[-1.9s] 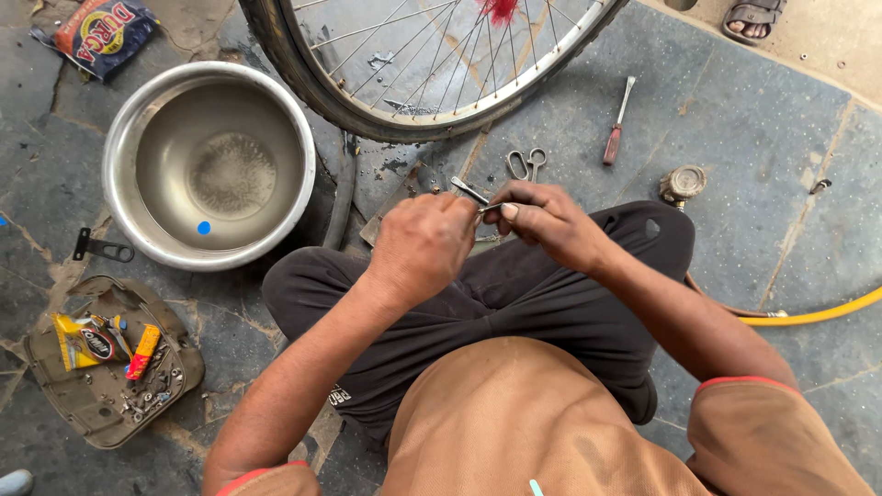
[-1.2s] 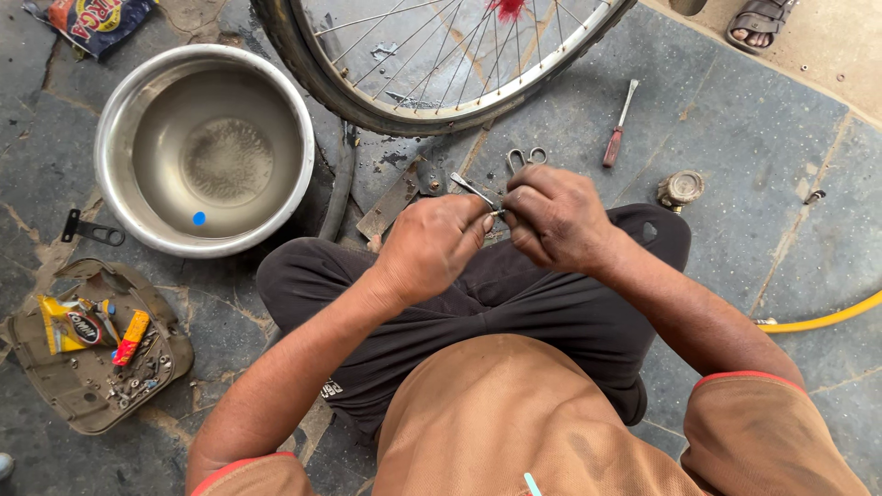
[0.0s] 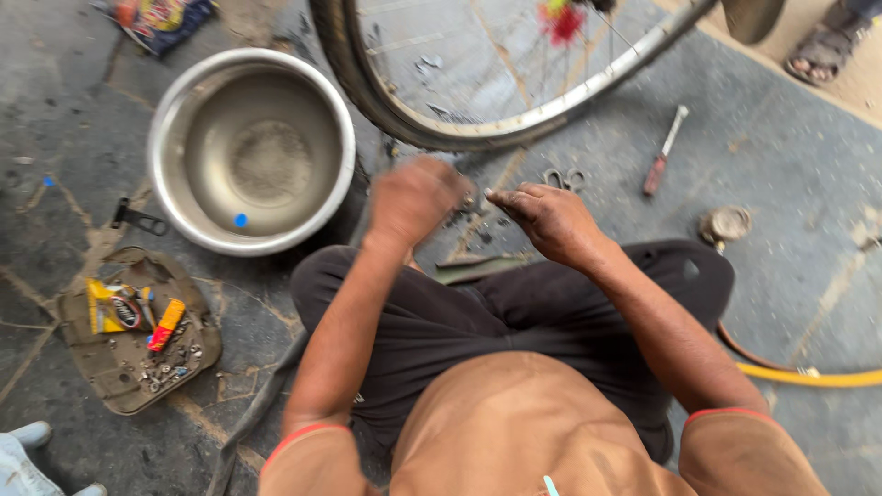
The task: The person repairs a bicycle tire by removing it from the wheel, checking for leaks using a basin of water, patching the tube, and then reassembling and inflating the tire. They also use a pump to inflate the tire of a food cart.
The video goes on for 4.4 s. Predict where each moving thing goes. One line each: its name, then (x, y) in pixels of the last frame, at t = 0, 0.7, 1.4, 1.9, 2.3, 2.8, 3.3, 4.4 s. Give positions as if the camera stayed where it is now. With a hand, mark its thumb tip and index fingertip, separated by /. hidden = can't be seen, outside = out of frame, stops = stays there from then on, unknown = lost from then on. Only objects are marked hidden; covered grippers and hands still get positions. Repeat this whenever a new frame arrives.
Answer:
bicycle with knobby tire and colorful hub brush: (517, 34) outside outside outside outside outside outside (495, 2)
left hand: (460, 188)/(441, 180) (394, 115)/(377, 98) (396, 122)/(379, 106) (430, 195)/(416, 155) (381, 179)/(409, 126) (411, 164)/(418, 129) (438, 181)/(409, 121) (425, 179)/(418, 117)
right hand: (506, 214)/(489, 188) (422, 78)/(429, 75) (415, 91)/(415, 93) (453, 173)/(457, 150) (401, 203)/(397, 177) (445, 170)/(445, 160) (474, 144)/(476, 138) (468, 121)/(457, 128)

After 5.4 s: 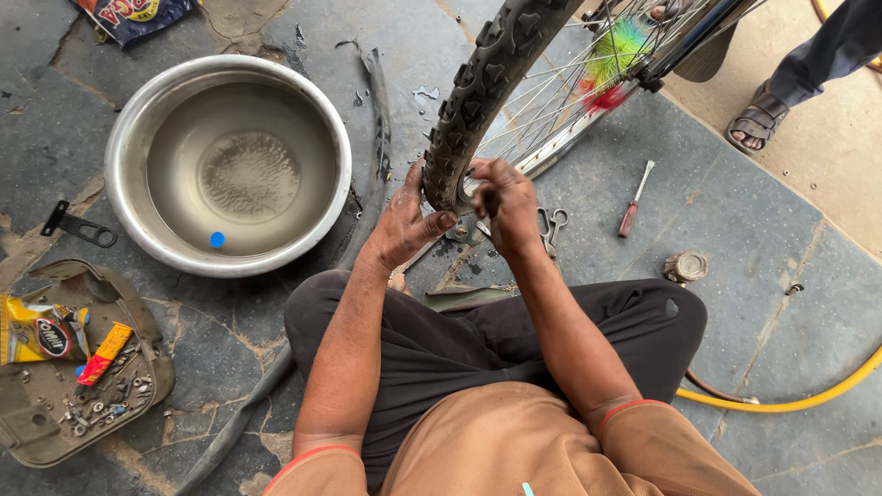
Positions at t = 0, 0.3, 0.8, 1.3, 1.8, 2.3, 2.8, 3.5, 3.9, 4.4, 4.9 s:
bicycle with knobby tire and colorful hub brush: (572, 62) (566, 63) (574, 67) (571, 63) (566, 67) (559, 67) (567, 57) (593, 58) (613, 74) (585, 111) (561, 122)
yellow air hose with brass nozzle: (813, 400) (813, 400) (813, 400) (813, 400) (813, 400) (813, 400) (813, 400) (867, 393) outside (872, 315) (754, 261)
left hand: (451, 221)/(435, 155) (452, 226)/(437, 156) (462, 223)/(439, 157) (453, 194)/(434, 181) (457, 194)/(434, 181) (458, 198)/(432, 179) (460, 198)/(438, 180) (445, 204)/(444, 158) (475, 222)/(479, 181) (485, 235)/(497, 176) (470, 229)/(484, 173)
right hand: (496, 161)/(479, 175) (466, 166)/(469, 169) (470, 166)/(472, 160) (467, 170)/(460, 163) (470, 185)/(456, 164) (459, 168)/(457, 168) (463, 170)/(458, 172) (634, 400)/(644, 373) (770, 348)/(789, 329) (555, 250)/(572, 220) (545, 351)/(538, 362)

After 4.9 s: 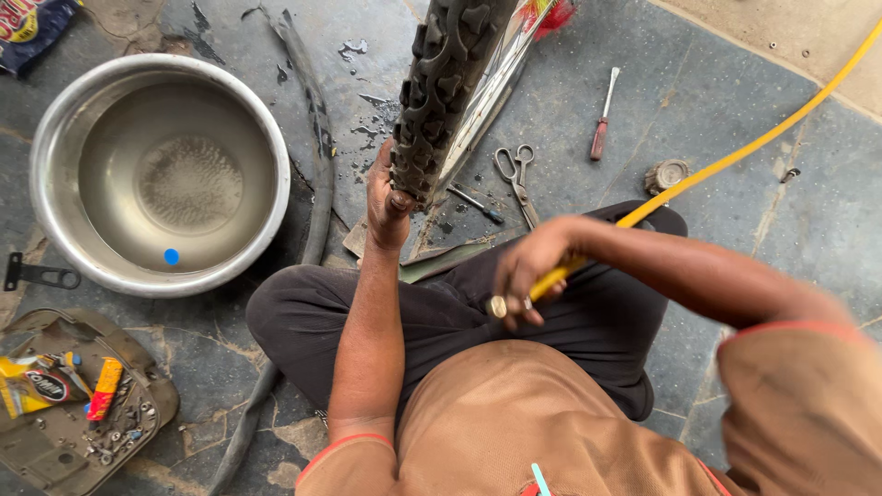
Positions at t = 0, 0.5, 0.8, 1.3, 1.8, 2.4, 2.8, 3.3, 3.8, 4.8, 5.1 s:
bicycle with knobby tire and colorful hub brush: (475, 55) (484, 30) (493, 29) (495, 32) (496, 29) (508, 18) outside outside outside outside outside
yellow air hose with brass nozzle: (703, 174) (727, 163) (715, 163) (707, 161) (709, 159) (727, 150) (753, 153) (783, 181) (790, 186) (712, 203) (659, 230)
left hand: (399, 200)/(412, 132) (396, 203)/(411, 118) (402, 204)/(424, 121) (402, 205)/(424, 119) (402, 201)/(427, 124) (403, 203)/(428, 121) (405, 203)/(430, 114) (405, 206)/(438, 113) (400, 201)/(434, 117) (400, 192)/(429, 118) (411, 197)/(439, 137)
right hand: (516, 304)/(514, 315) (480, 175)/(484, 169) (457, 160)/(467, 154) (455, 161)/(461, 153) (461, 166)/(472, 157) (460, 163)/(470, 156) (461, 163)/(469, 154) (462, 160)/(470, 153) (456, 159)/(466, 158) (464, 160)/(468, 153) (465, 162)/(475, 162)

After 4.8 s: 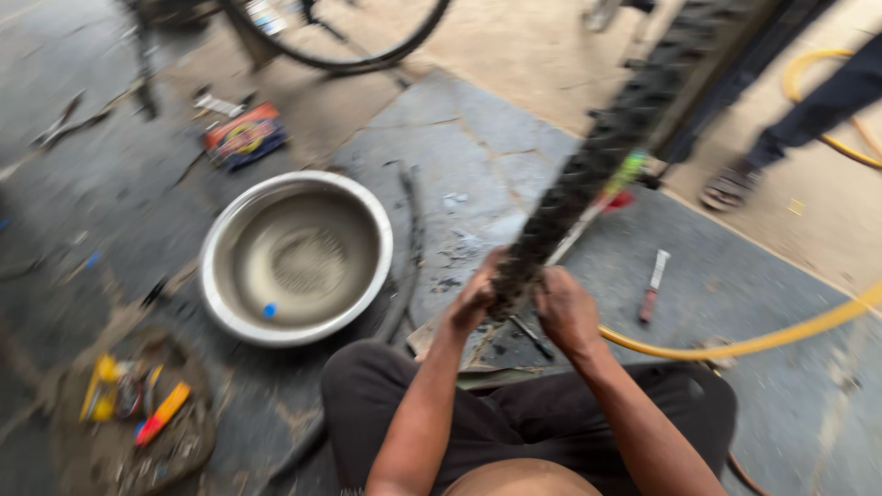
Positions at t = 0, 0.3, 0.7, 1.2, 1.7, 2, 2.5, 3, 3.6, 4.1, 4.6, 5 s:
bicycle with knobby tire and colorful hub brush: (627, 138) (622, 158) (620, 161) (619, 156) (627, 152) (626, 152) (628, 155) (624, 156) (618, 156) (564, 195) (554, 190) (568, 156)
yellow air hose with brass nozzle: (744, 347) (713, 356) (706, 358) (707, 356) (709, 356) (710, 357) (725, 352) (723, 351) (756, 356) (781, 390) stops
left hand: (486, 291)/(515, 249) (495, 296)/(520, 263) (497, 296)/(520, 267) (495, 294)/(518, 269) (496, 295)/(525, 260) (495, 297)/(517, 265) (497, 295)/(520, 278) (496, 294)/(518, 276) (511, 319)/(515, 257) (520, 318)/(513, 272) (506, 311)/(499, 262) (512, 308)/(497, 245)
right hand: (535, 285)/(539, 281) (536, 286)/(544, 289) (536, 284)/(541, 284) (533, 284)/(544, 288) (533, 283)/(540, 279) (535, 283)/(543, 283) (535, 282)/(541, 280) (532, 284)/(540, 282) (554, 280)/(560, 276) (541, 340)/(542, 333) (515, 277)/(503, 267) (507, 271)/(500, 274)

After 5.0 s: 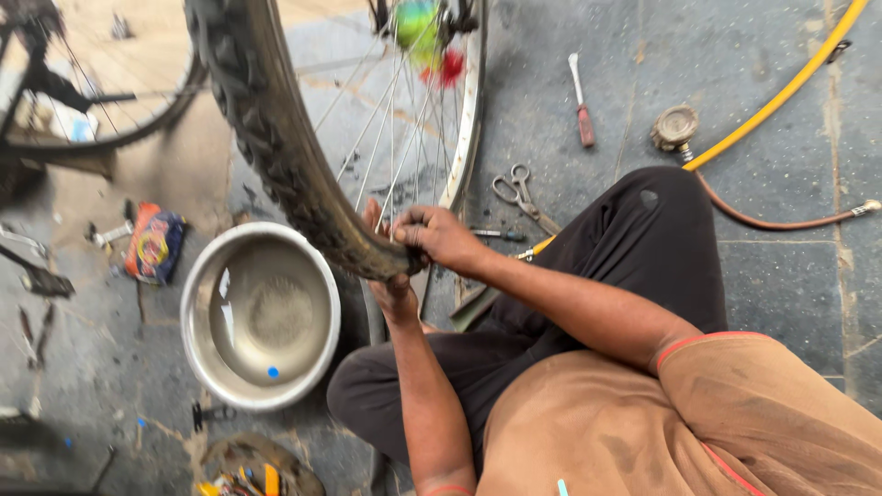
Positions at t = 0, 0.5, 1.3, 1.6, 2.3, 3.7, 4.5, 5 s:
bicycle with knobby tire and colorful hub brush: (365, 76) (377, 13) (374, 70) (380, 137) (350, 177) (380, 34) stops
yellow air hose with brass nozzle: (751, 124) (751, 124) (796, 92) (747, 106) (618, 139) (646, 125) (646, 149) (643, 146)
red-handled screwdriver: (580, 102) (580, 102) (580, 102) (580, 102) (580, 102) (534, 156) (512, 175) (466, 238)
round pressure gauge with brown hose: (675, 127) (675, 127) (673, 128) (638, 125) (511, 203) (508, 206) (512, 210) (489, 228)
left hand: (402, 280)/(369, 217) (386, 264)/(352, 236) (382, 270)/(348, 224) (403, 250)/(371, 233) (351, 247)/(325, 241) (442, 218)/(440, 215) (528, 257)/(508, 241) (525, 272)/(507, 260)
right hand: (398, 230)/(397, 234) (580, 138)/(588, 130) (680, 158)/(678, 116) (659, 152)/(666, 116) (547, 209)/(543, 200) (556, 193)/(557, 185) (533, 225)/(529, 210) (507, 249)/(496, 239)

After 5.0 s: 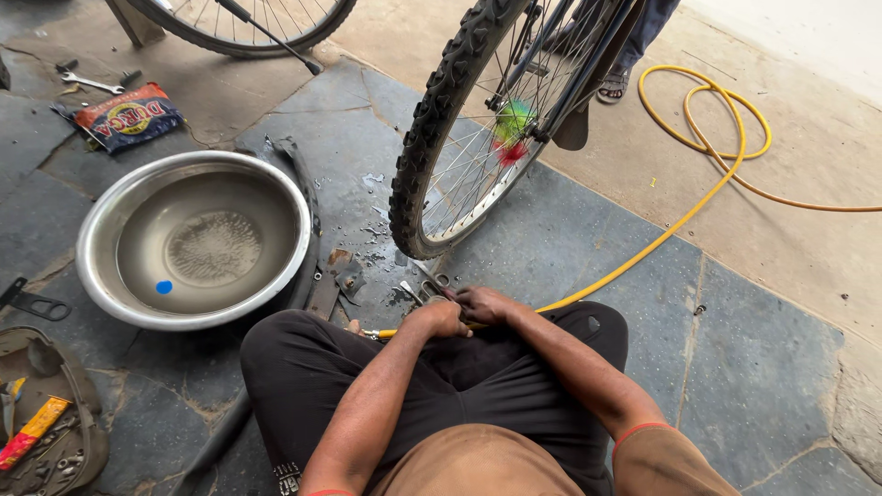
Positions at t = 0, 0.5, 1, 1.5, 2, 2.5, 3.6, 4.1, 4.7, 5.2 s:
yellow air hose with brass nozzle: (593, 288) (583, 292) (586, 280) (543, 286) (471, 306) (354, 355) (564, 234) (406, 415) (383, 320) (369, 300)
red-handled screwdriver: (438, 284) (419, 283) (399, 271) (400, 275) (400, 275) (400, 275) (400, 275) (400, 275) (400, 275) (355, 226)
round pressure gauge with brown hose: (451, 293) (426, 297) (400, 300) (396, 304) stops
left hand: (466, 337)/(454, 323) (458, 345)/(471, 293) (439, 321)/(438, 303) (419, 294)/(419, 292) (245, 153)/(242, 138) outside (117, 283)/(155, 266) (160, 376)/(177, 320) (387, 303)/(398, 278) (400, 315)/(418, 294)
right hand: (458, 315)/(451, 304) (486, 311)/(490, 306) (496, 312)/(500, 303) (595, 293)/(604, 283) (518, 342)/(526, 329) (425, 353)/(414, 332) (776, 414)/(786, 378) (544, 347)/(532, 322) (436, 314)/(445, 298) (382, 247)/(385, 235)

